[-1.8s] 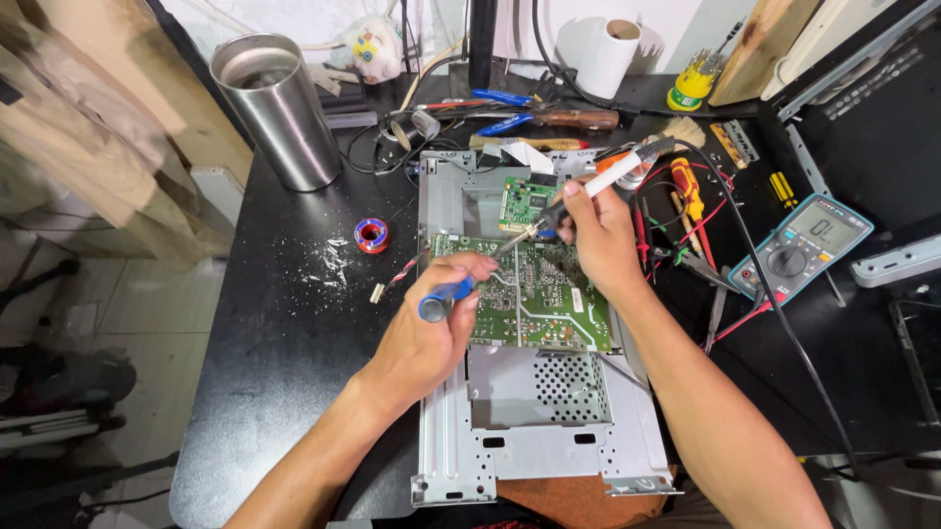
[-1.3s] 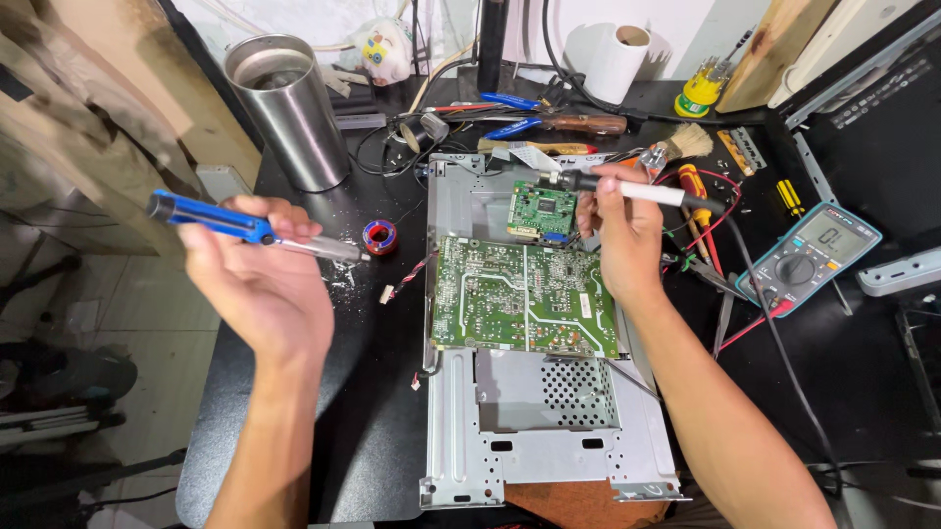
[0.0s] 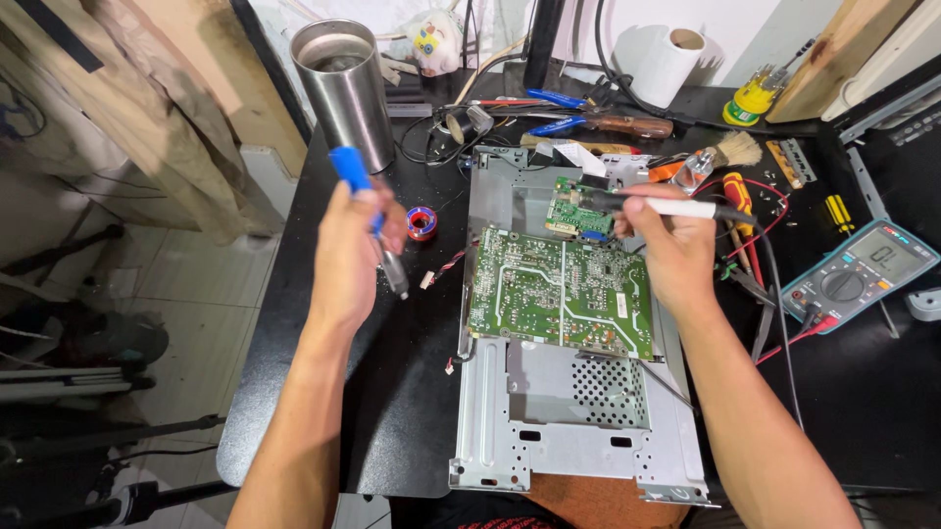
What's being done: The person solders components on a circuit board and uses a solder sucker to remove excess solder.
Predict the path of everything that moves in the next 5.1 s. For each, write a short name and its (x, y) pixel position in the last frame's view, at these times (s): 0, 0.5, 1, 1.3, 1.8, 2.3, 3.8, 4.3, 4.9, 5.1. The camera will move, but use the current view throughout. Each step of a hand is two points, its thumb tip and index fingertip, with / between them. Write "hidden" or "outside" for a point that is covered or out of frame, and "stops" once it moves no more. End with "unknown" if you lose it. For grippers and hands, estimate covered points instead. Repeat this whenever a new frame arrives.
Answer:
blue and silver solder sucker: (373, 223) (469, 249) (407, 199) (406, 202) (418, 201) (466, 242) (507, 290) (485, 271) (362, 217) (354, 224)
left hand: (371, 192)/(385, 197) (504, 320)/(482, 237) (430, 216)/(434, 185) (406, 199)/(400, 177) (423, 201)/(398, 168) (477, 248)/(451, 220) (525, 300)/(515, 278) (510, 278)/(508, 251) (305, 204)/(367, 214) (279, 209)/(361, 240)

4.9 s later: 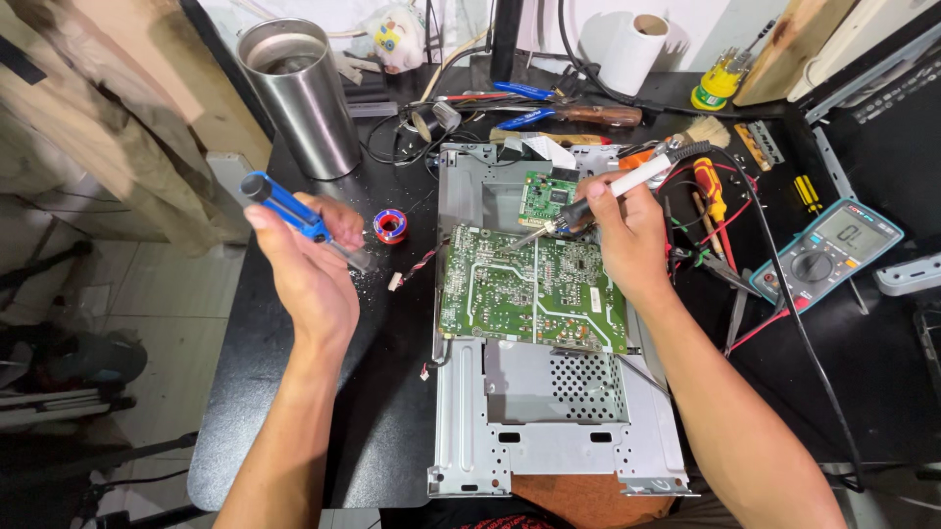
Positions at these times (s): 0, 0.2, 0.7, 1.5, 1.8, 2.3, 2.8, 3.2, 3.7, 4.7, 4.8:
white-handled soldering iron: (606, 193) (604, 193) (612, 188) (569, 228) (563, 233) (611, 183) (612, 183) (595, 177) (591, 178) stops
blue and silver solder sucker: (312, 226) (304, 234) (300, 232) (360, 216) (402, 254) (411, 261) stops
left hand: (247, 217)/(319, 222) (217, 225)/(315, 250) (204, 224)/(314, 252) (366, 220)/(367, 217) (420, 256)/(399, 234) (449, 263)/(434, 237) (453, 266)/(453, 237) stops
right hand: (595, 185)/(590, 188) (593, 185)/(588, 188) (614, 179)/(599, 182) (544, 250)/(550, 225) (539, 264)/(545, 234) (605, 193)/(600, 167) (608, 176)/(591, 183) (586, 174)/(576, 187) (581, 172)/(574, 188) (574, 181)/(573, 179) (573, 179)/(571, 178)

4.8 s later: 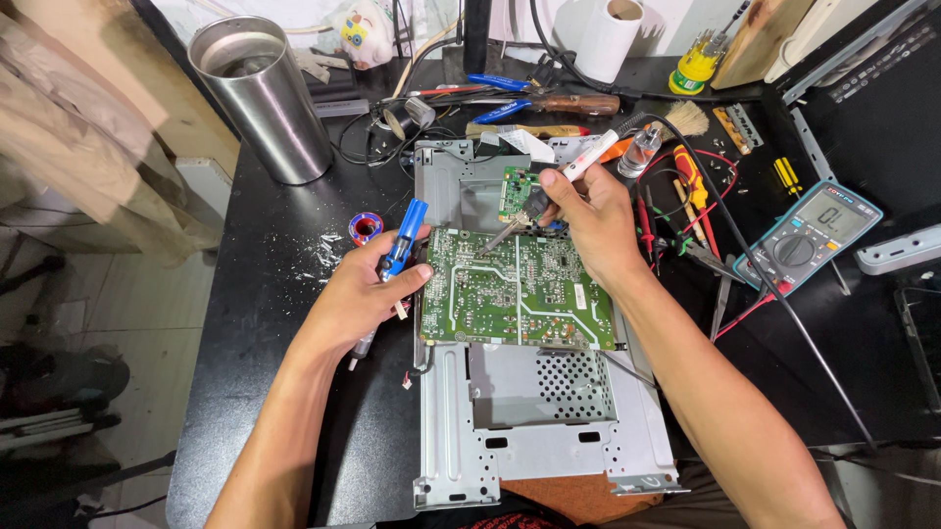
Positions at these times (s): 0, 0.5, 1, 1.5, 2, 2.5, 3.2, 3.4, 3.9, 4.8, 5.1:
white-handled soldering iron: (562, 179) (583, 174) (584, 183) (573, 192) (571, 193) (570, 193) (575, 192) (574, 194) stops
right hand: (547, 176)/(544, 174) (572, 166)/(569, 167) (569, 189)/(574, 180) (552, 198)/(562, 192) (555, 196)/(562, 195) (555, 200)/(559, 193) (563, 197)/(568, 192) (560, 200)/(564, 197) (559, 202)/(564, 193) (561, 196)/(563, 193) (555, 200)/(556, 196)

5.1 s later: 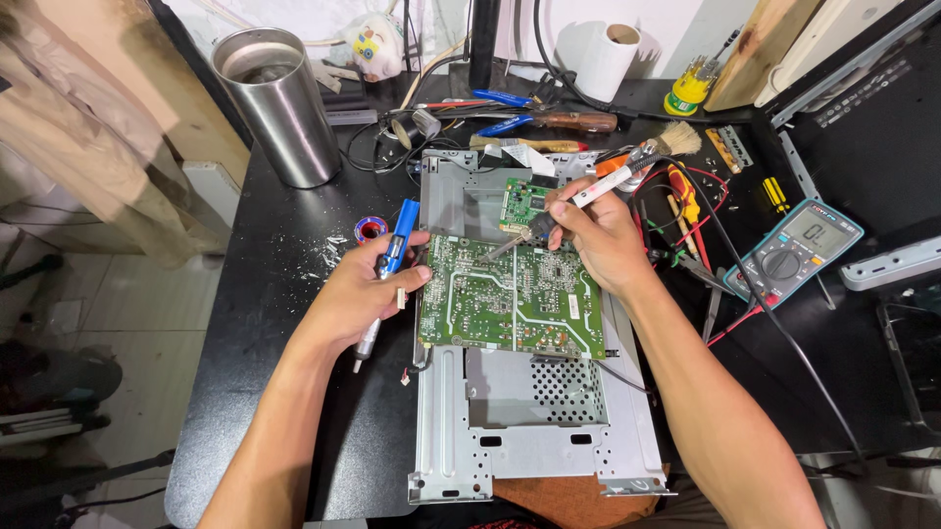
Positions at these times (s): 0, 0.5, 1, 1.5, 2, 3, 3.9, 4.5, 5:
white-handled soldering iron: (570, 203) (569, 199) (567, 199) (564, 198) (564, 197) (563, 198) (605, 185) (620, 178) (556, 225)
blue and silver solder sucker: (387, 275) (328, 223) (325, 223) (370, 224) (397, 229) (409, 230) (245, 221) (291, 235) (381, 268)
left hand: (427, 273)/(431, 240) (329, 211)/(326, 162) (310, 213)/(316, 184) (371, 228)/(357, 196) (404, 229)/(386, 205) (417, 228)/(399, 205) (129, 222)/(236, 211) (266, 204)/(296, 210) (398, 276)/(380, 248)
right hand: (558, 207)/(559, 203) (554, 203)/(556, 195) (552, 204)/(557, 192) (551, 205)/(556, 191) (551, 204)/(555, 191) (551, 205)/(553, 191) (599, 180)/(602, 181) (618, 169)/(608, 164) (536, 262)/(543, 229)

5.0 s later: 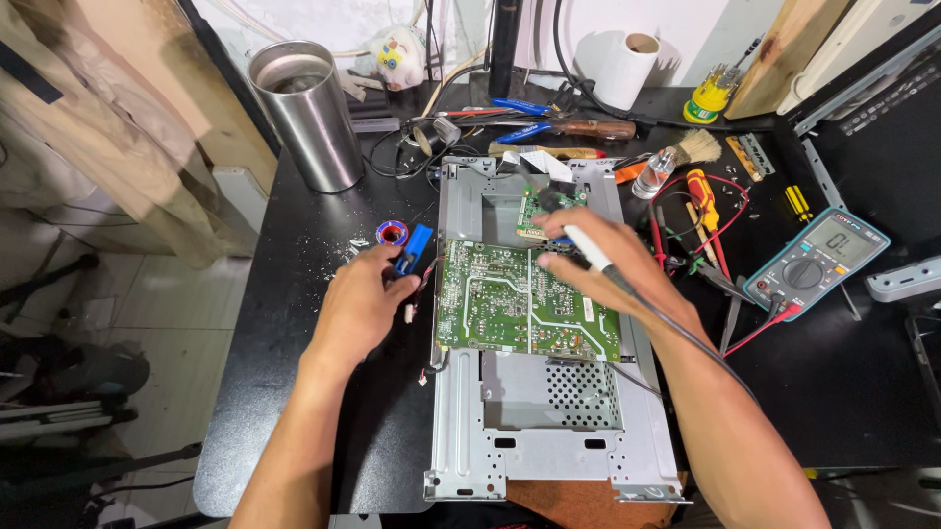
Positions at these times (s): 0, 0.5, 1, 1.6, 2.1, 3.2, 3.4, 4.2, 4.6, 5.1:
white-handled soldering iron: (569, 231) (529, 261) (551, 243) (576, 236) (565, 246) (577, 227) (577, 228) (572, 229) (564, 236) (563, 231)
blue and silver solder sucker: (397, 270) (401, 295) (387, 311) stops
large green and brown circuit board: (529, 300) (524, 298) (532, 264) (534, 251) (526, 264) (515, 243) (516, 243) (513, 250) (512, 259) (511, 261)
left hand: (413, 279)/(396, 252) (402, 278)/(393, 240) (411, 227)/(415, 196) (482, 244)/(501, 238) (481, 245)/(501, 229) (500, 249)/(510, 210) (498, 243)/(510, 209) (501, 269)/(482, 177) (498, 283)/(484, 189) (499, 280)/(486, 186)
right hand: (549, 267)/(556, 235) (519, 368)/(511, 261) (522, 336)/(532, 241) (522, 320)/(555, 227) (515, 333)/(541, 241) (512, 326)/(555, 223) (513, 325)/(556, 223) (525, 331)/(554, 228) (524, 341)/(544, 239) (531, 341)/(548, 235)

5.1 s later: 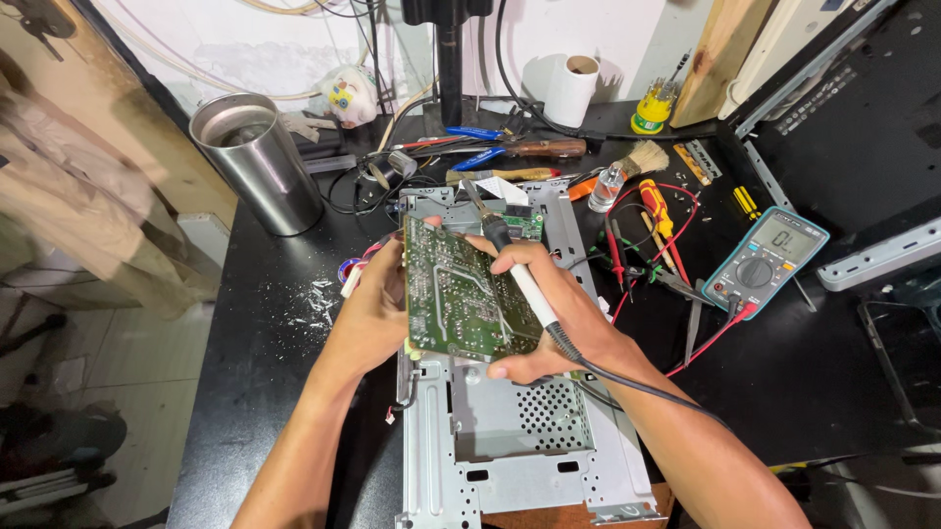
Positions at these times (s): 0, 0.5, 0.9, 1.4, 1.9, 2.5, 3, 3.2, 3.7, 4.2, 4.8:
white-handled soldering iron: (515, 262) (519, 263) (536, 261) hidden hidden hidden hidden hidden hidden hidden hidden
large green and brown circuit board: (470, 294) (475, 294) (489, 274) (522, 262) (525, 263) (522, 264) stops
left hand: (457, 315)/(436, 224) (459, 311)/(444, 227) (466, 294)/(421, 205) (478, 285)/(418, 206) (475, 288)/(416, 208) (466, 277)/(412, 209) (466, 271)/(416, 213) (466, 270)/(414, 213) (480, 287)/(410, 221) (479, 291)/(460, 259) (479, 294)/(462, 266)
right hand: (494, 374)/(501, 267) (503, 369)/(510, 265) (527, 326)/(513, 247) (598, 243)/(523, 228) (606, 246)/(531, 227) (601, 242)/(517, 225) (592, 229)/(505, 225) (591, 231)/(504, 231) (594, 242)/(513, 236) (588, 246)/(510, 236) (604, 260)/(525, 233)

